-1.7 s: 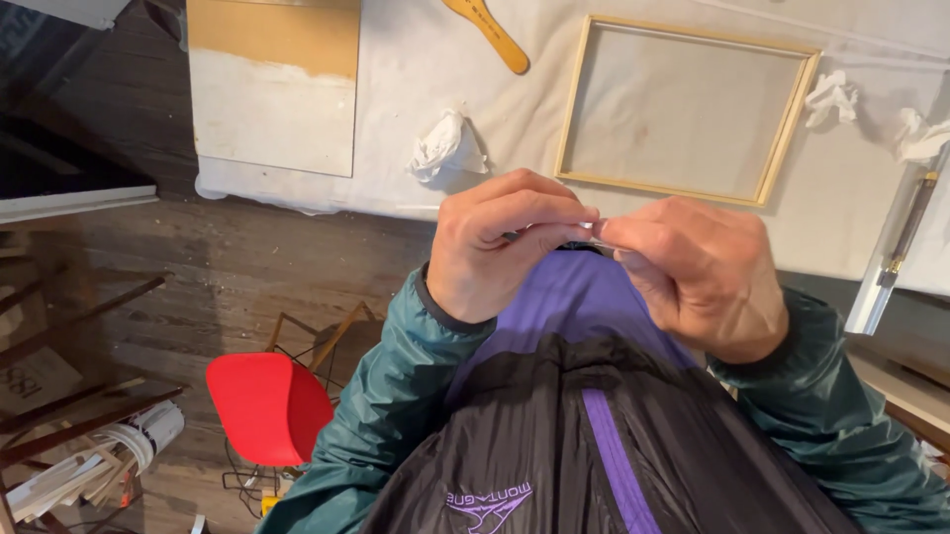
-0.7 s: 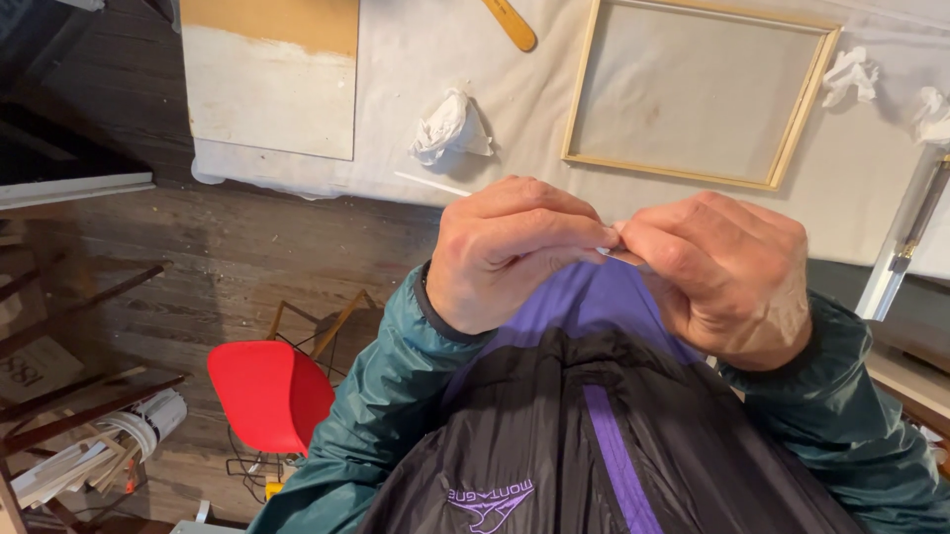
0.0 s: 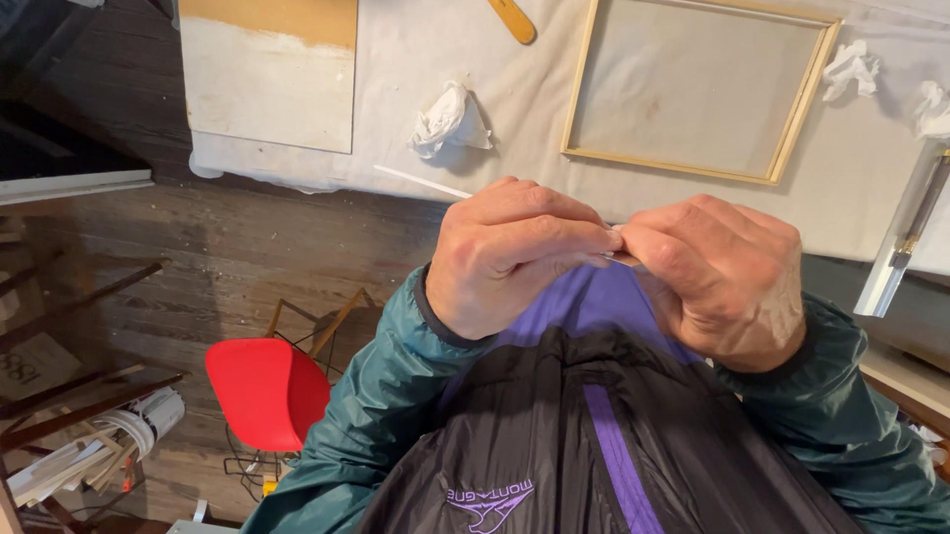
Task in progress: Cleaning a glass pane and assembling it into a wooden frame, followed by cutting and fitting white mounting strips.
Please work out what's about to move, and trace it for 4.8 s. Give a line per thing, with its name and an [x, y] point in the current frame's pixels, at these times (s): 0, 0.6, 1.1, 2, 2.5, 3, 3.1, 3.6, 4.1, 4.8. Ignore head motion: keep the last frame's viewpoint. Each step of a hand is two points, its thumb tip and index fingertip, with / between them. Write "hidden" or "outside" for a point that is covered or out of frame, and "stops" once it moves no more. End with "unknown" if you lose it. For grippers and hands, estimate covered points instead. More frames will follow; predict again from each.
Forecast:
yellow and black utility knife: [629, 261] [628, 264] [625, 214] [619, 212] [617, 213] [614, 218] [614, 218] [615, 220] [616, 218] [624, 210]
thin white mounting strip: [442, 188] [547, 195] [510, 196] [504, 197] [505, 197] [505, 198] [507, 197] [514, 196] [548, 189] [534, 189]
left hand: [594, 258]/[606, 236] [561, 203]/[566, 194] [549, 187]/[558, 187] [540, 187]/[554, 190] [542, 192]/[554, 193] [539, 195]/[547, 194] [541, 196]/[546, 196] [542, 200]/[552, 199] [541, 199]/[547, 190] [550, 191]/[550, 183]
right hand: [619, 249]/[626, 234] [639, 251]/[606, 242] [627, 241]/[627, 170] [633, 246]/[616, 171] [614, 251]/[614, 173] [624, 246]/[610, 175] [624, 248]/[611, 176] [614, 254]/[614, 180] [616, 241]/[617, 173] [619, 225]/[637, 164]

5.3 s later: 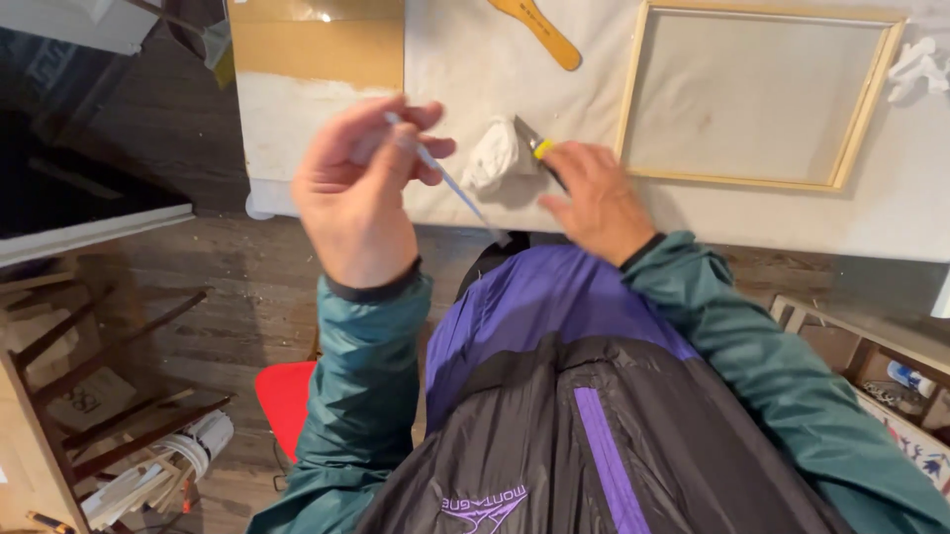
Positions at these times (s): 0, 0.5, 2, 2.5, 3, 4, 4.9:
yellow and black utility knife: [549, 157] [571, 167] stops
thin white mounting strip: [450, 181] [578, 182] [703, 189] hidden hidden hidden hidden
wooden frame with glass pane: [758, 95] [758, 95] [750, 100] [730, 103] [726, 104] [745, 133] [715, 129]
left hand: [404, 132]/[400, 103] [485, 121]/[493, 121] [597, 184]/[602, 180] [635, 193]/[642, 180] [642, 187]/[649, 169] [661, 103]/[665, 105] [730, 206]/[741, 196]
right hand: [542, 206]/[545, 157] [662, 227]/[669, 214] [800, 206]/[808, 199] [814, 79]/[834, 56] unknown

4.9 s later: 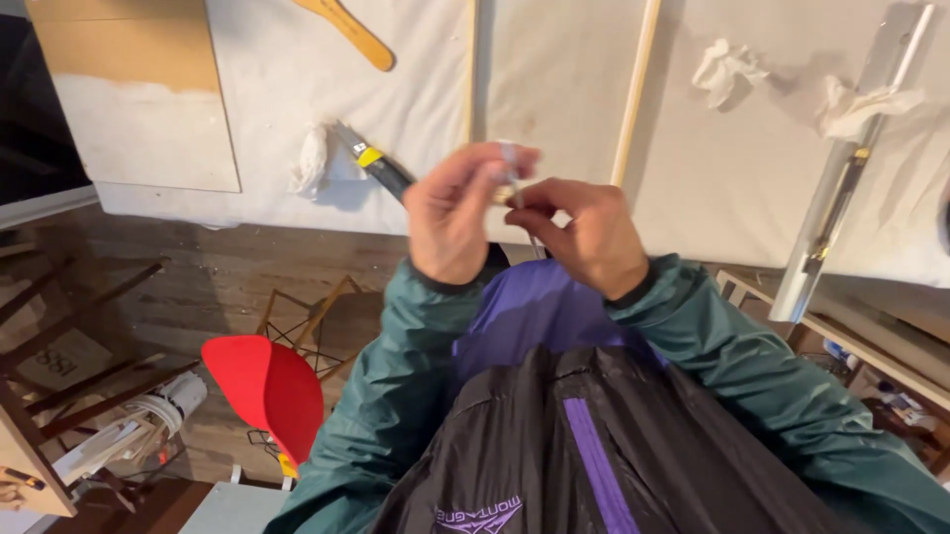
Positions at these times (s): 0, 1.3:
yellow and black utility knife: [380, 168] [292, 229]
thin white mounting strip: [520, 200] [280, 212]
left hand: [492, 164]/[509, 153] [277, 222]/[285, 211]
right hand: [514, 213]/[519, 198] [299, 230]/[315, 230]

